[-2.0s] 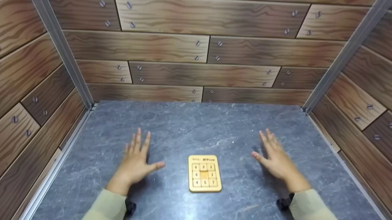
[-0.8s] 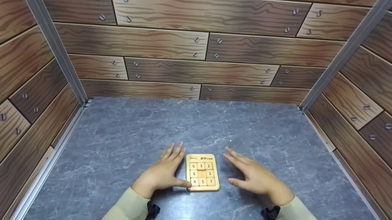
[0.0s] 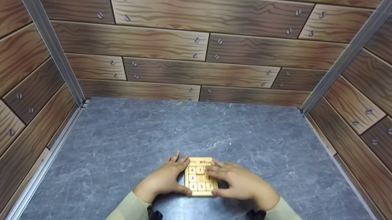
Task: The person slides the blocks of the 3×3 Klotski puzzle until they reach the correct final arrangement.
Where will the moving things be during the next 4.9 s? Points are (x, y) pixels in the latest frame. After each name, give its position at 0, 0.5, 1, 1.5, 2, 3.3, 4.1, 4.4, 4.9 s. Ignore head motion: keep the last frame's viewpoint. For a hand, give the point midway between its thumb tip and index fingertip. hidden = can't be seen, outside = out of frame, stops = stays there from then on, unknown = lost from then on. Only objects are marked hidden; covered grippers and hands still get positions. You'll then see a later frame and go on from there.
wooden tile number 1: (209, 178) (209, 178) (209, 178) (208, 174) (208, 169) hidden hidden hidden hidden
wooden tile number 2: (208, 170) (208, 170) (208, 170) (200, 169) (200, 169) (200, 169) (200, 169) (200, 169) (193, 170)
right hand: (213, 183) (208, 188) (214, 182) (211, 183) (214, 183) (204, 190) (201, 189) (204, 190) (201, 185)

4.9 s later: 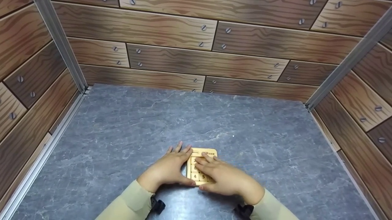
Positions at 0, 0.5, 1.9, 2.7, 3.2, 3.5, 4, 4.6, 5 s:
wooden tile number 1: hidden (211, 161) (202, 160) stops
wooden tile number 4: (195, 176) (195, 176) (195, 176) (195, 176) (195, 176) (202, 177) stops
wooden tile number 5: (203, 177) (203, 177) (203, 177) (203, 176) (203, 171) stops
right hand: (203, 175) (214, 172) (210, 179) (209, 190) (204, 187) (206, 190) (209, 180) (205, 183) (206, 187)

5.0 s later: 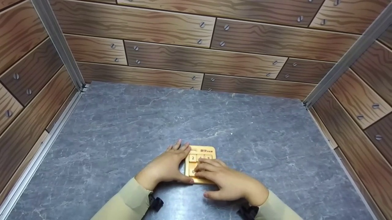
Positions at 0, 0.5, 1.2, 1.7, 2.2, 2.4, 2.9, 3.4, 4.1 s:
wooden tile number 1: (201, 157) hidden hidden (201, 157) (193, 158) stops
right hand: (204, 184) (206, 175) (204, 174) (208, 167) (205, 172) (206, 169) (210, 177) (209, 176) unknown

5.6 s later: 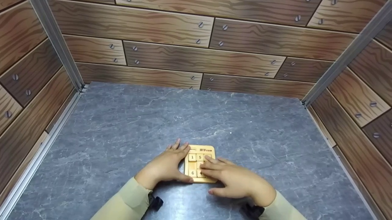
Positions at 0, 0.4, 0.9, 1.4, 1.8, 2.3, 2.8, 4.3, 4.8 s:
wooden tile number 5: (200, 157) (200, 157) (200, 157) (200, 157) (200, 157) (200, 157) (200, 157) (201, 157) (208, 157)
wooden tile number 6: (192, 173) (193, 169) (192, 165) stops
wooden tile number 7: hidden hidden hidden hidden (209, 174) (201, 173) stops
right hand: (209, 181) (204, 183) (210, 185) (207, 183) (216, 182) (211, 181) (215, 179) (209, 169) (215, 168)

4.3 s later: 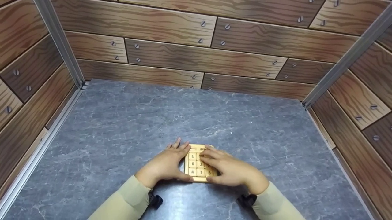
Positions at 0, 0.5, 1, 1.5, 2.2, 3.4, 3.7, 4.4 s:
wooden tile number 3: (209, 158) (209, 158) hidden hidden (201, 164) stops
wooden tile number 5: (201, 156) (208, 157) hidden hidden hidden (208, 157) (208, 163) hidden
right hand: (209, 168) (215, 167) (209, 174) (211, 169) (210, 178) (214, 170) (215, 174) (209, 173)

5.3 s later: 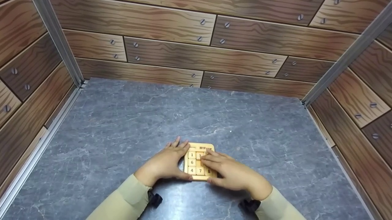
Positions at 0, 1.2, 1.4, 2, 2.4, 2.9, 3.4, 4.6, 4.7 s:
wooden tile number 5: hidden hidden hidden hidden (208, 163) (208, 163) (208, 171) stops
wooden tile number 8: (208, 172) (208, 172) (208, 172) (208, 172) (206, 171) (200, 171) stops
right hand: (209, 171) (211, 180) (210, 179) (212, 176) (213, 182) (213, 174) (216, 181) (210, 170) (209, 168)

